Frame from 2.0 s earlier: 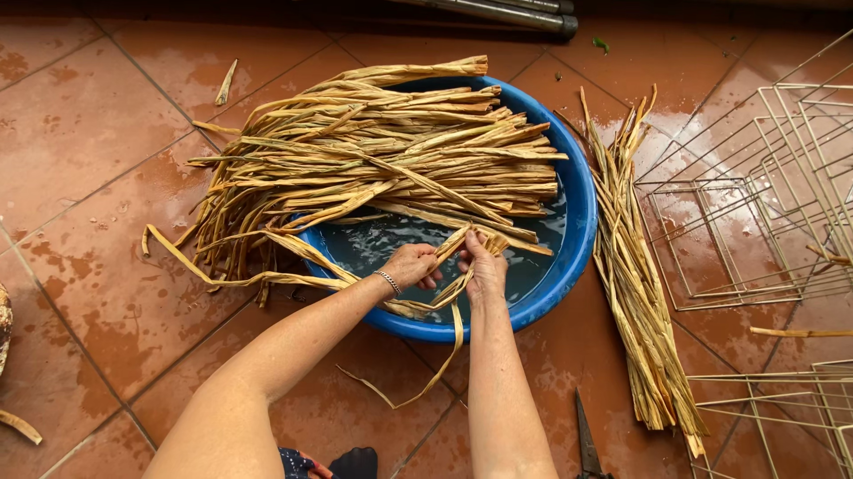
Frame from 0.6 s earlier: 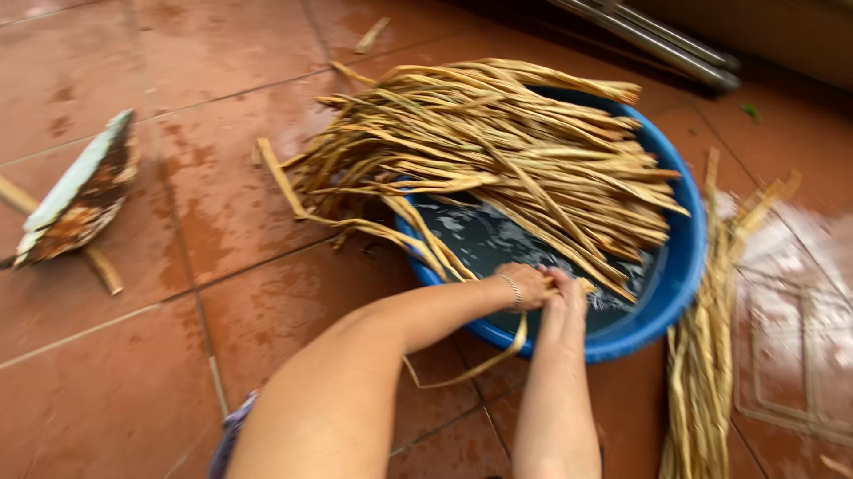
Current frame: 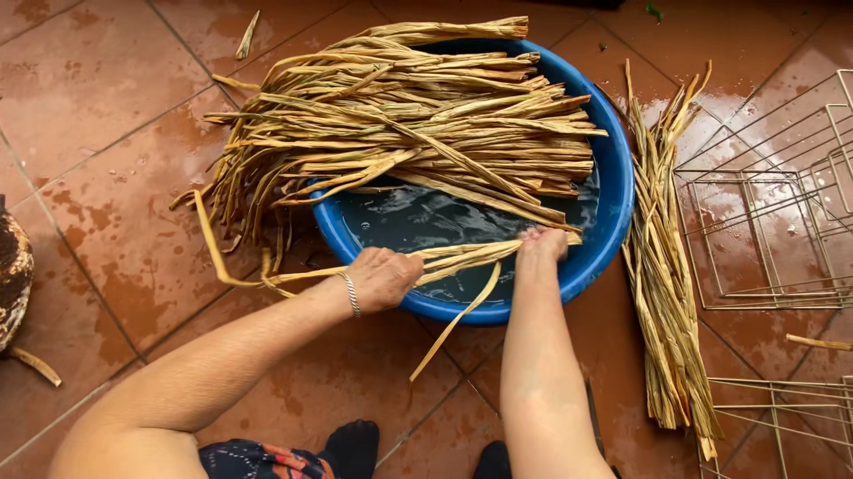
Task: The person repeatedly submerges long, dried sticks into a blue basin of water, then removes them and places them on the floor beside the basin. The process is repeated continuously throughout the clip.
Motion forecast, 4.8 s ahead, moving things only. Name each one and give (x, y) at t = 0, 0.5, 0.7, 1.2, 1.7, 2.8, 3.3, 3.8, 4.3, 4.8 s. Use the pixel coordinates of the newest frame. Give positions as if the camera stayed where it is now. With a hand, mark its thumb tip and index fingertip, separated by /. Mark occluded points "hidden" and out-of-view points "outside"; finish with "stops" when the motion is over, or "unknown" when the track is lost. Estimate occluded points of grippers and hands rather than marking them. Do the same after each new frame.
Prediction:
bundle of dried sticks: (426, 263) (394, 246) (409, 247) (426, 274) (425, 271) (396, 250) (424, 240) (417, 235) (418, 240) (402, 237)
left hand: (409, 273)/(409, 270) (328, 225)/(332, 219) (379, 227)/(408, 210) (461, 233)/(448, 230) (482, 220)/(479, 229) (489, 237)/(484, 243) (445, 272)/(434, 269) (343, 312)/(329, 318) (229, 333)/(211, 350) (271, 220)/(291, 198)
right hand: (558, 222)/(549, 228) (565, 215)/(553, 226) (560, 208)/(550, 221) (500, 207)/(511, 204) (497, 196)/(500, 199) (510, 209)/(512, 209) (548, 221)/(554, 220) (565, 219)/(565, 215) (571, 212)/(570, 209) (548, 198)/(541, 209)

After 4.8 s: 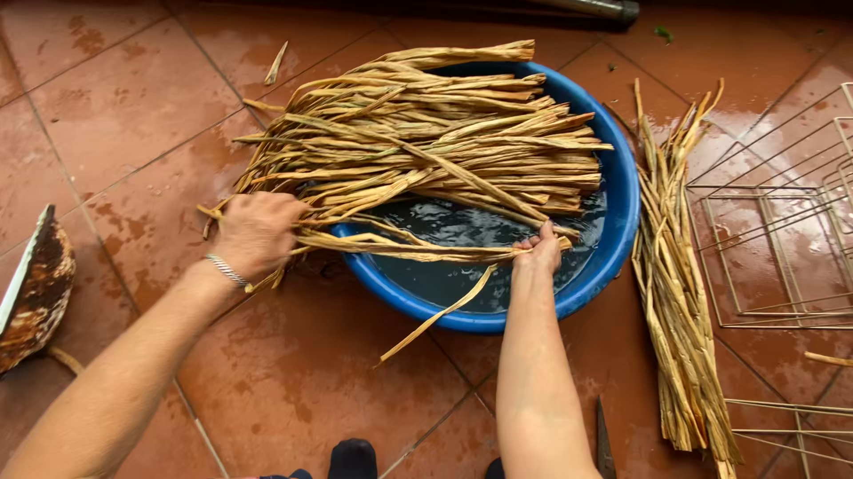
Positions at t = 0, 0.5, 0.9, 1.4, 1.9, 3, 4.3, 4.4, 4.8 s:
bundle of dried sticks: (407, 250) (401, 272) (409, 268) (443, 261) (431, 262) (413, 256) (533, 253) (537, 248) (497, 257)
left hand: (283, 227)/(303, 208) (506, 250)/(502, 253) (511, 251)/(507, 249) (420, 269)/(420, 270) (490, 284)/(473, 211) (485, 251)/(477, 248) (440, 227)/(434, 227) (431, 225)/(427, 226) (469, 259)/(480, 232)
right hand: (551, 219)/(544, 230) (516, 223)/(516, 229) (521, 225)/(526, 228) (569, 221)/(571, 223) (570, 215)/(561, 214) (479, 268)/(474, 216) (607, 285)/(595, 274) (598, 274)/(598, 264) (517, 253)/(512, 253)

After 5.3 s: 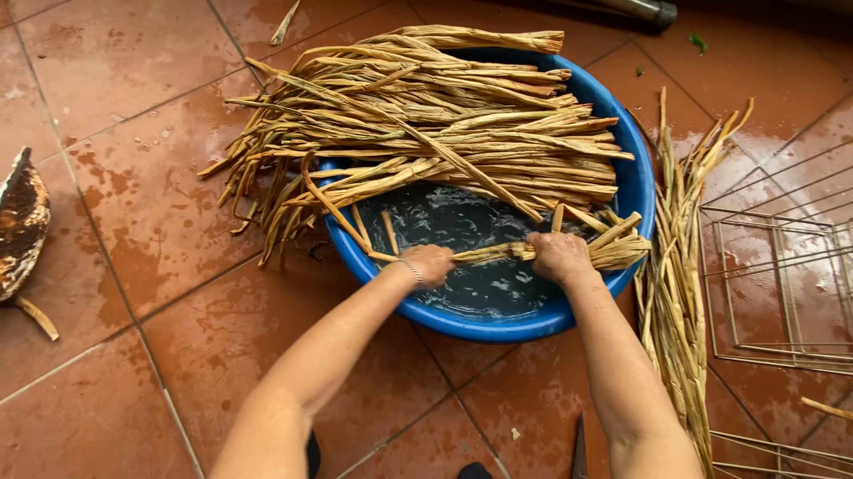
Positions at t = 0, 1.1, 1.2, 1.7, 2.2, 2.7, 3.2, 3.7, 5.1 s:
bundle of dried sticks: (490, 253) (493, 254) (496, 255) (466, 246) (474, 248) (475, 269) (576, 240) (768, 199) (738, 278)
left hand: (456, 270)/(450, 269) (480, 267)/(491, 228) (484, 269)/(482, 251) (385, 238)/(378, 234) (446, 276)/(462, 222) (431, 271)/(429, 267) (429, 216)/(428, 203) (718, 53)/(705, 52) (508, 236)/(528, 207)
right hand: (535, 255)/(525, 246) (509, 266)/(497, 244) (508, 268)/(498, 252) (530, 261)/(527, 257) (506, 264)/(498, 247) (581, 180)/(569, 199) (810, 236)/(781, 245) outside (705, 385)/(718, 386)

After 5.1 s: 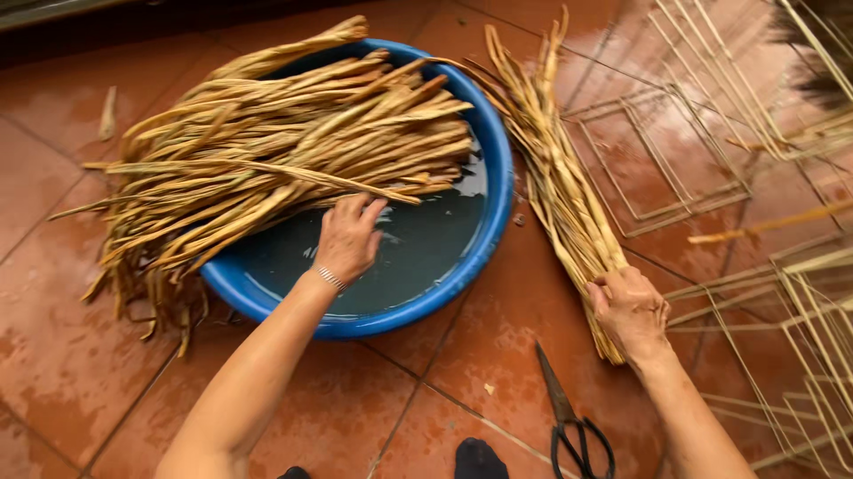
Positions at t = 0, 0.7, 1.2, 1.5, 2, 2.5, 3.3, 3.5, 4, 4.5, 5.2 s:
bundle of dried sticks: (566, 186) (565, 230) stops
bundle of dried sticks: (273, 168) (303, 269) (311, 275) (305, 285) (312, 290) (338, 324) (348, 264) (287, 277) (334, 328) (331, 339) (376, 270)
left hand: (378, 238)/(380, 205) (397, 252)/(400, 258) (408, 259)/(410, 264) (395, 256)/(401, 261) (404, 247)/(408, 259) (421, 266)/(413, 272) (219, 328)/(217, 335) (132, 320)/(126, 325) (353, 245)/(345, 221) (395, 231)/(402, 231) (341, 265)/(339, 267)
right hand: (590, 286)/(600, 281) (403, 230)/(405, 239) (407, 235)/(415, 239) (384, 233)/(392, 239) (403, 227)/(399, 232) (487, 151)/(478, 151) (547, 136)/(530, 140) (458, 158)/(465, 162) (411, 214)/(416, 219) (397, 219)/(402, 227) (553, 127)/(549, 123)

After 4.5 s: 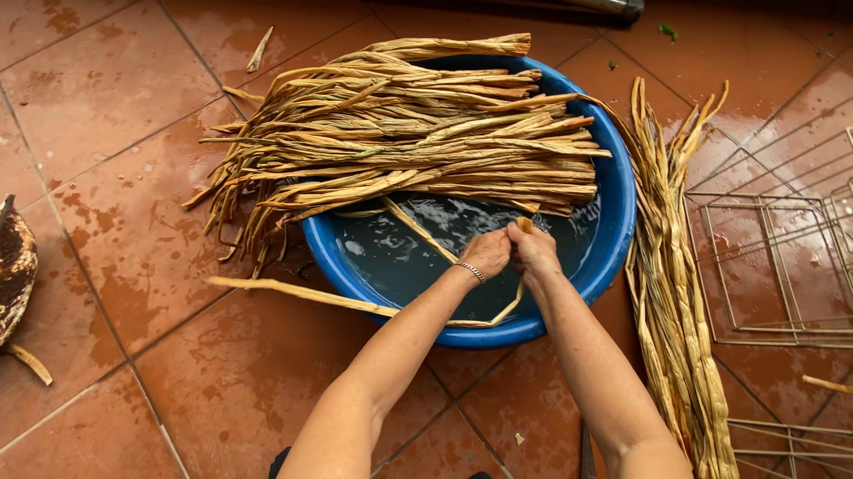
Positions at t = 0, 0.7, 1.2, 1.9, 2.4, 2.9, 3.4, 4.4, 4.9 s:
bundle of dried sticks: (407, 314) (481, 268) (470, 257) (434, 298) (432, 296) (434, 300) (425, 280) (489, 245) (436, 283)
left hand: (506, 237)/(510, 238) (454, 251)/(449, 253) (360, 236)/(352, 240) (447, 208)/(444, 205) (466, 232)/(463, 230) (506, 234)/(501, 227) (530, 234)/(519, 245) (370, 245)/(376, 246) (442, 295)/(441, 276)
right hand: (510, 225)/(511, 235) (722, 194)/(720, 189) (735, 208)/(719, 204) (572, 197)/(575, 195) (561, 191)/(545, 197) (517, 209)/(527, 208) (568, 184)/(561, 188) (734, 206)/(730, 205) (517, 242)/(517, 236)

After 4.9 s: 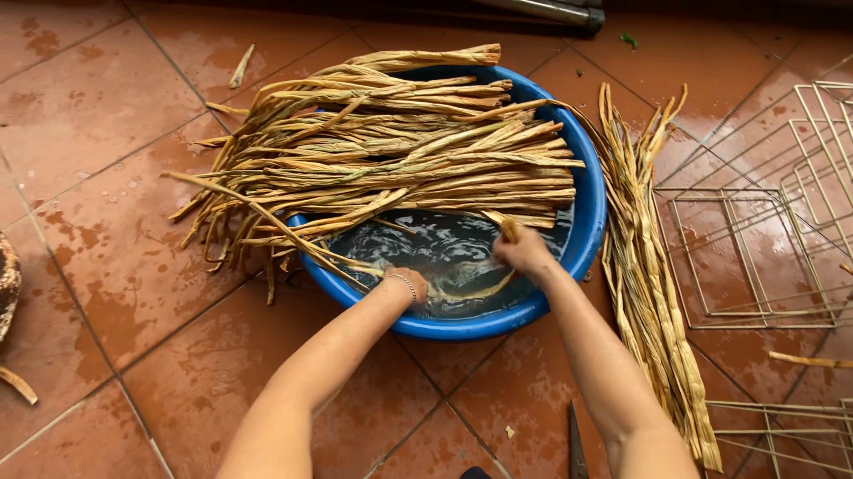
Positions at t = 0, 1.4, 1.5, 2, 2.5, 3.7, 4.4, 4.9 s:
bundle of dried sticks: (420, 290) (417, 294) (409, 297) (401, 288) (423, 270) (410, 287) (418, 297) (428, 282)
left hand: (426, 302)/(425, 284) (464, 251)/(460, 232) (487, 232)/(482, 232) (501, 246)/(493, 254) (464, 296)/(454, 301) (405, 291)/(406, 276) (442, 195)/(446, 191) (422, 258)/(423, 261)
right hand: (496, 247)/(496, 242) (520, 206)/(527, 206) (506, 210)/(513, 211) (516, 204)/(508, 215) (614, 194)/(609, 193) (502, 259)/(504, 249) (507, 217)/(503, 215) (555, 200)/(535, 194)

